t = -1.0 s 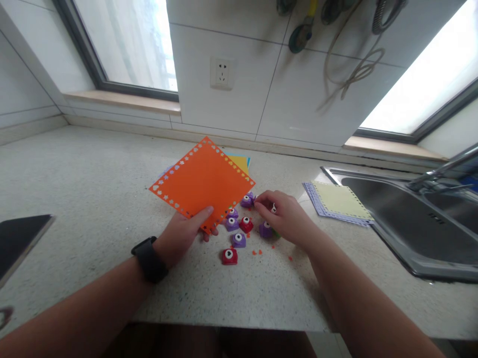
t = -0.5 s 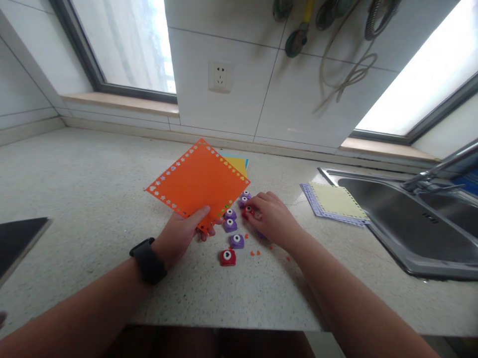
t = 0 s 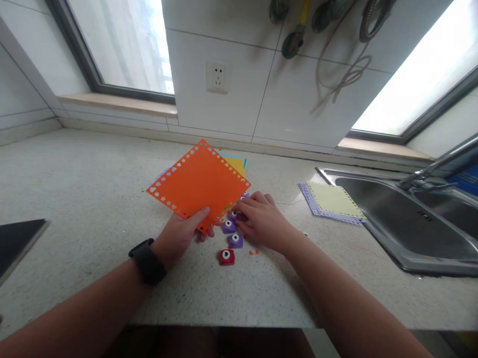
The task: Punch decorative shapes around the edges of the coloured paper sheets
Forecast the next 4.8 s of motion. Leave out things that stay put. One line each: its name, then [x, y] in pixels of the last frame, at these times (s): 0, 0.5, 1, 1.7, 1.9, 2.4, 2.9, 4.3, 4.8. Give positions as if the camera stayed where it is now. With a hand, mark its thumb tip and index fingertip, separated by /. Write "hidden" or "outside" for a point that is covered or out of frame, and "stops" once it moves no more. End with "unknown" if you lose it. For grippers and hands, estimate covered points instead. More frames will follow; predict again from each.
orange paper sheet with punched edges: [199, 186] [198, 186] [213, 200] [220, 221] [221, 222] [223, 225] stops
purple craft punch: [234, 215] [252, 207] [256, 208] [267, 207] [271, 195] [275, 184] [277, 193] [271, 197] [269, 200]
left hand: [210, 208]/[214, 213] [211, 208]/[214, 212] [204, 206]/[217, 213] [214, 213]/[216, 204] [216, 214]/[216, 205] [218, 215]/[217, 210] stops
right hand: [237, 222]/[233, 215] [249, 215]/[247, 200] [252, 216]/[241, 201] [263, 220]/[254, 202] [264, 202]/[266, 190] [275, 191]/[275, 180] [269, 205]/[274, 186] [265, 207]/[268, 189] [261, 205]/[260, 193]

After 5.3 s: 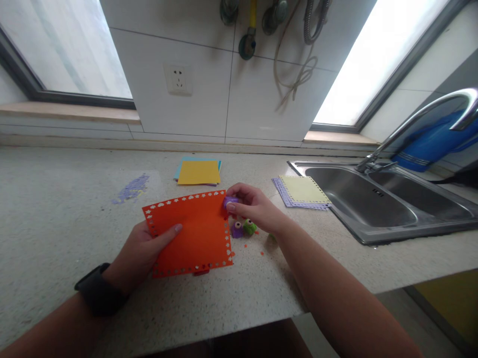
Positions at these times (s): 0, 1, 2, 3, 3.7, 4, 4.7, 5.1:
orange paper sheet with punched edges: [190, 234] [186, 201] [170, 194] [169, 198] stops
purple craft punch: [231, 205] [230, 195] [211, 209] [207, 214] stops
left hand: [187, 226]/[186, 218] [134, 203]/[172, 209] [183, 222]/[186, 228] [183, 221]/[185, 217] [182, 222]/[186, 216] [182, 223]/[187, 217] [182, 223]/[188, 216] [182, 224]/[182, 213]
right hand: [225, 206]/[226, 199] [229, 192]/[230, 194] [211, 206]/[208, 206] [204, 213]/[202, 213] [204, 214]/[202, 215] stops

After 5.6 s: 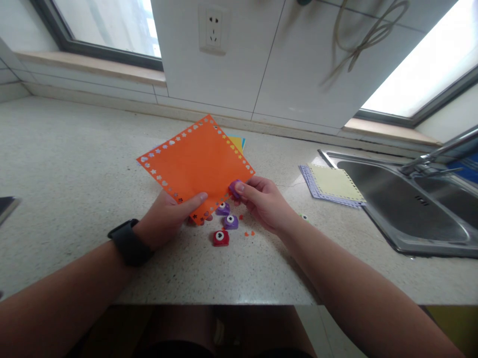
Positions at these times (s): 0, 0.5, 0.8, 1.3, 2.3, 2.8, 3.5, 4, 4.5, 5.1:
orange paper sheet with punched edges: [197, 167] [197, 168] [197, 167] [197, 167] [196, 164] [194, 164] [206, 169] stops
purple craft punch: [235, 188] [235, 188] [236, 188] [235, 189] [233, 188] [248, 177] [262, 175] [268, 174] [274, 178] [270, 182]
left hand: [208, 194]/[209, 186] [208, 194]/[209, 186] [208, 195]/[211, 188] [209, 195]/[211, 189] [209, 194]/[210, 189] [207, 190]/[208, 190] [210, 195]/[213, 191] [211, 194]/[218, 184] [210, 195]/[217, 192] [210, 201]/[211, 191]
right hand: [234, 185]/[232, 190] [234, 184]/[234, 194] [235, 184]/[234, 193] [234, 184]/[234, 193] [233, 185]/[231, 191] [250, 170]/[246, 177] [259, 167]/[255, 172] [267, 166]/[267, 170] [276, 171]/[273, 183] [275, 168]/[273, 175]

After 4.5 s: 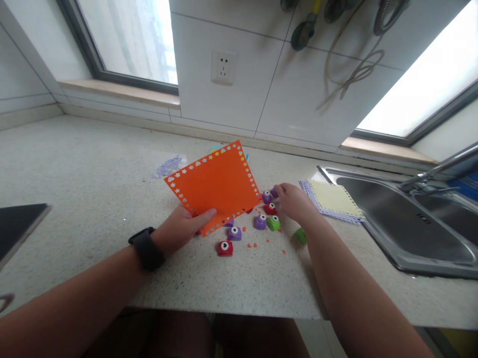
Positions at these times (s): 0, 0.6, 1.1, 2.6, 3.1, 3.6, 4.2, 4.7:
orange paper sheet with punched edges: [214, 187] [213, 186] [191, 173] hidden [205, 177] [216, 186] [221, 215] [219, 209]
green craft punch: hidden hidden [227, 196] [246, 193] [253, 202] [256, 202] [278, 214] [291, 174]
left hand: [218, 208]/[223, 205] [217, 213]/[218, 204] [204, 194]/[198, 195] unknown
right hand: [276, 186]/[275, 197] [276, 184]/[274, 190] [276, 193]/[277, 198] [243, 196]/[245, 194] [248, 215]/[241, 183] [250, 216]/[243, 193] [277, 233]/[261, 208] [286, 186]/[290, 171]

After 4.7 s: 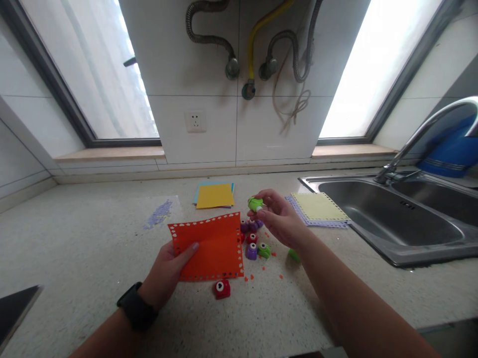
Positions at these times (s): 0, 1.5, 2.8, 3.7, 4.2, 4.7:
orange paper sheet with punched edges: [208, 248] [204, 246] [204, 246] [204, 239] [192, 223] [190, 221]
green craft punch: [255, 205] [248, 217] [242, 225] [241, 228] [230, 230] [227, 231]
left hand: [200, 243]/[202, 237] [198, 243]/[199, 239] [200, 244]/[198, 236] [176, 230]/[191, 226] [201, 242]/[201, 232] [202, 243]/[202, 238]
right hand: [257, 214]/[259, 199] [246, 232]/[248, 210] [242, 224]/[238, 223] [241, 222]/[239, 223] [231, 227]/[229, 223] [228, 231]/[225, 230]

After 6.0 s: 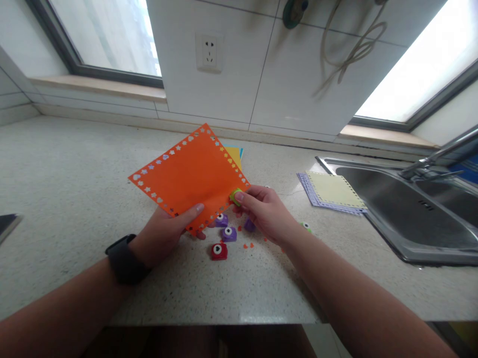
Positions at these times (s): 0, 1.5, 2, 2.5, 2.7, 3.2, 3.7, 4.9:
orange paper sheet with punched edges: [191, 177] [189, 177] [188, 177] [196, 184] [200, 184] [210, 186] [210, 186] [199, 178]
green craft punch: [236, 197] [237, 194] [256, 181] [267, 184] [269, 181] [262, 185] [257, 181] [254, 189]
left hand: [207, 206]/[207, 191] [205, 206]/[208, 195] [202, 203]/[204, 196] [206, 205]/[207, 200] [207, 208]/[208, 198] [209, 208]/[209, 205] [210, 209]/[209, 208] [203, 199]/[203, 194]
right hand: [234, 194]/[230, 199] [232, 195]/[230, 195] [254, 177]/[252, 178] [262, 182]/[261, 183] [265, 180]/[267, 181] [258, 186]/[258, 183] [256, 179]/[252, 179] [255, 207]/[260, 207]

